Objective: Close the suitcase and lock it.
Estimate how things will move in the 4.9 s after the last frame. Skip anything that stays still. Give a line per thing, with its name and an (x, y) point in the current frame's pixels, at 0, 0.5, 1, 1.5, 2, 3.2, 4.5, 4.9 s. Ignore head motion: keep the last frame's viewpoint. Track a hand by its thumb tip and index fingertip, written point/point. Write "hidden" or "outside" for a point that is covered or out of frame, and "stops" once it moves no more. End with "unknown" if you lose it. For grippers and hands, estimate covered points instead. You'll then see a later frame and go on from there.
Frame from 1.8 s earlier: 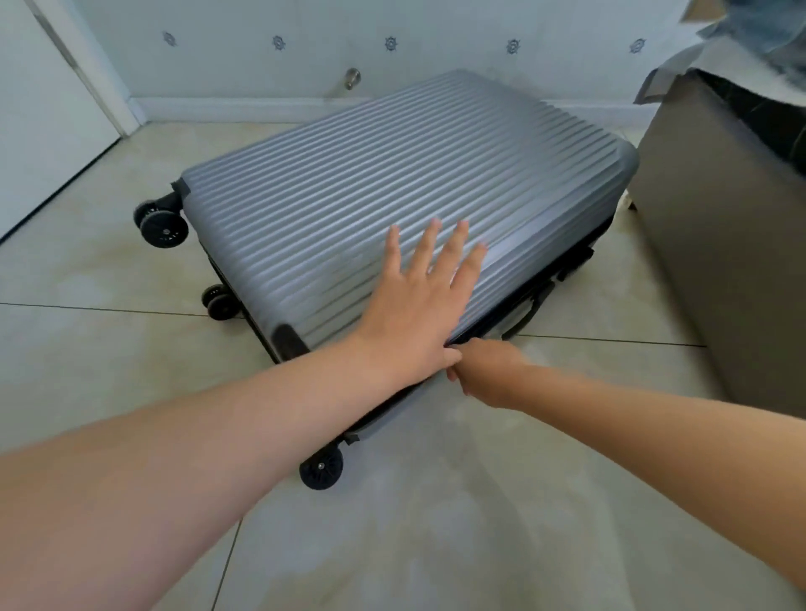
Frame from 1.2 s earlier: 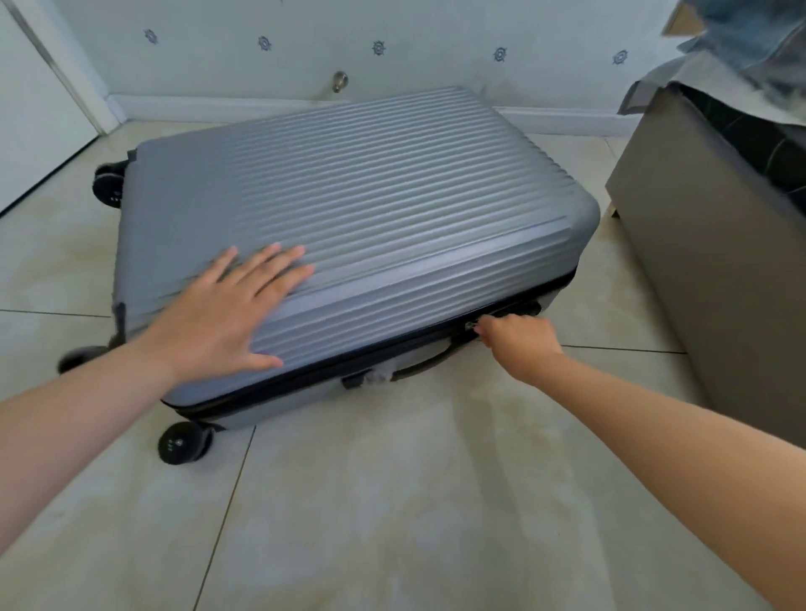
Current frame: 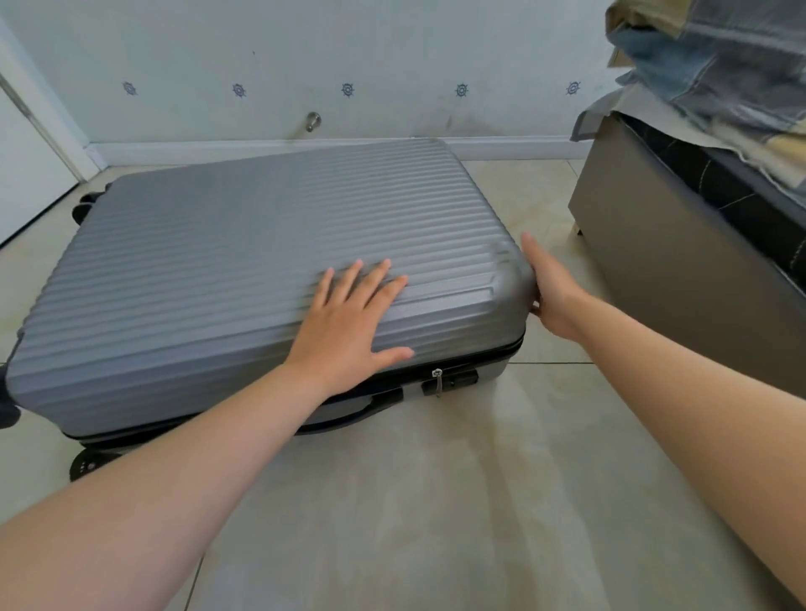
silver ribbed hard-shell suitcase: (277, 277) (231, 324) (207, 373) (203, 387) (234, 380) (265, 359) (258, 317) (296, 279)
left hand: (415, 347)/(403, 271) (441, 283)/(405, 235) (423, 383)/(426, 288) (449, 335)/(442, 276) (471, 336)/(455, 313) (463, 295)/(450, 234) (418, 434)/(436, 330) (494, 329)/(494, 252)
right hand: (519, 239)/(505, 255) (467, 331)/(454, 388) (454, 300)/(447, 290) (442, 312)/(464, 327) (436, 350)/(425, 345) (510, 346)/(479, 343) (495, 419)/(486, 431) (494, 387)/(495, 409)

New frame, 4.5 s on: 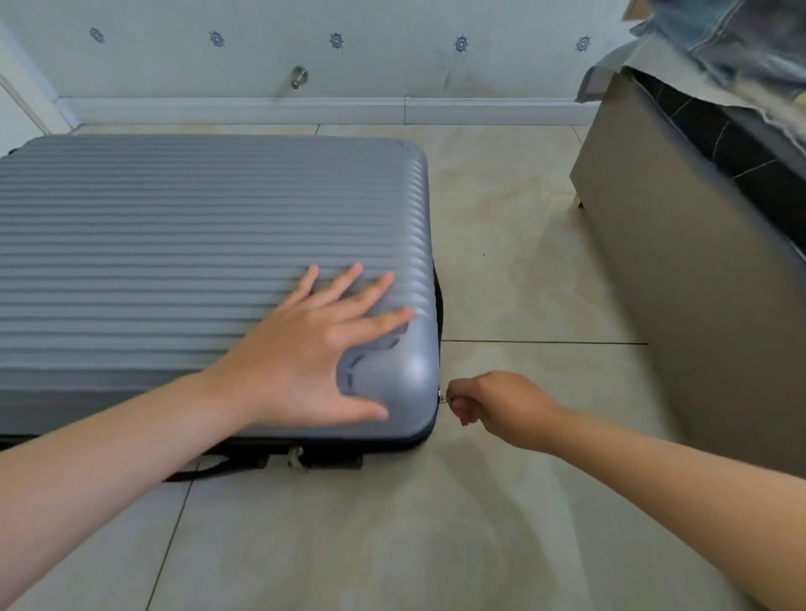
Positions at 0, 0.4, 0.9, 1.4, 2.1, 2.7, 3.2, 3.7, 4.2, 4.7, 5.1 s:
silver ribbed hard-shell suitcase: (214, 290) (260, 249) (254, 263) (237, 269) (89, 174) (188, 128) (197, 62) (215, 117) (160, 109) (181, 112) (149, 95)
left hand: (386, 421)/(410, 308) (476, 307)/(481, 222) (381, 393)/(389, 370) (290, 429)/(290, 401) (208, 253)/(131, 242) (212, 15)/(123, 38) outside/(209, 56) (245, 34)/(187, 76) (439, 61)/(431, 52) (436, 56)/(412, 74) (475, 62)/(448, 77)
right hand: (476, 401)/(465, 414) (477, 368)/(476, 391) (427, 388)/(429, 399) (419, 387)/(406, 383) (400, 164)/(404, 172) (498, 18)/(476, 30) (521, 60)/(525, 85) (485, 24)/(503, 61) (475, 46)/(502, 57) (472, 51)/(503, 54) (485, 70)/(522, 67)

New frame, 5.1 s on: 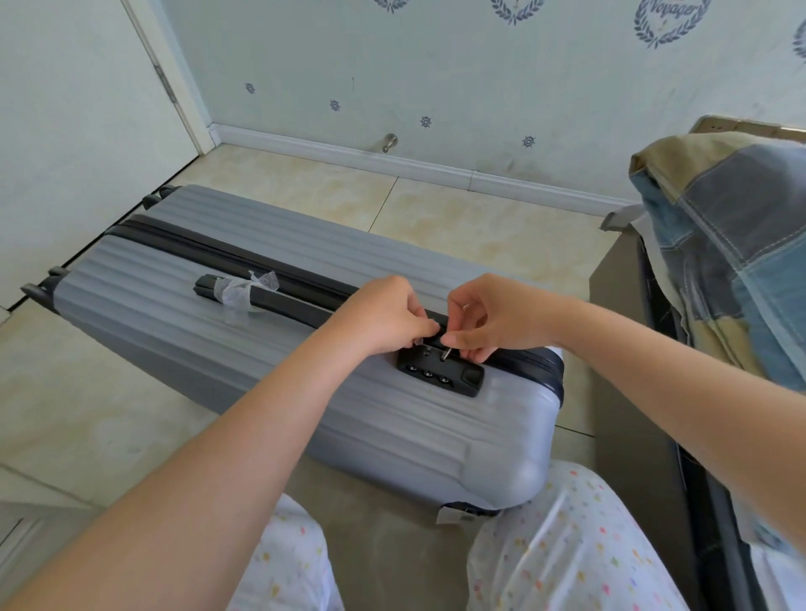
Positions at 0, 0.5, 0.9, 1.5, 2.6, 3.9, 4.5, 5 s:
silver ribbed hard-shell suitcase: (309, 334) (307, 336) (314, 335) (318, 331) (327, 338) (319, 340) stops
left hand: (442, 325)/(427, 333) (438, 332)/(424, 338) (447, 338)/(430, 336) (444, 341)/(433, 326) (434, 342)/(448, 339) (430, 351)/(438, 348) (446, 351)/(440, 347) (450, 362)/(443, 358)
right hand: (440, 340)/(459, 337) (432, 347)/(449, 345) (433, 346)/(450, 342) (434, 345)/(451, 340) (437, 340)/(452, 338) (433, 352)/(452, 349) (436, 348)/(448, 344) (433, 356)/(446, 352)

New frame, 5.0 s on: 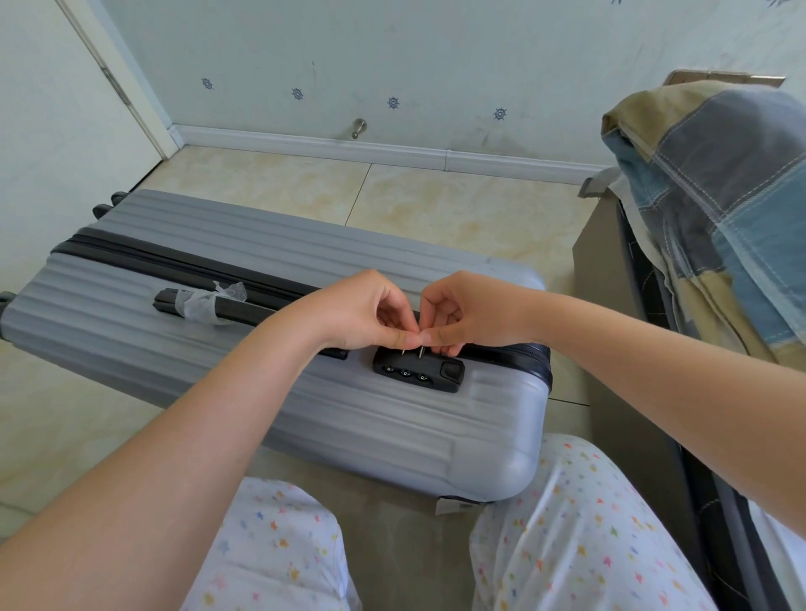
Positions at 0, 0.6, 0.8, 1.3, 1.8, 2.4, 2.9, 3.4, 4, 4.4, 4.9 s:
silver ribbed hard-shell suitcase: (283, 338) (282, 338) (285, 340) (293, 311) (299, 289) (269, 218) outside outside outside outside outside
left hand: (429, 345)/(422, 342) (397, 332)/(400, 301) (356, 346)/(348, 320) (386, 278)/(350, 263) (397, 234)/(361, 230) (306, 134)/(273, 137) outside outside (147, 4)/outside outside outside
right hand: (411, 341)/(426, 335) (421, 312)/(422, 308) (432, 293)/(439, 293) (560, 304)/(534, 310) (525, 299)/(516, 302) (496, 213)/(486, 249) outside outside outside outside outside

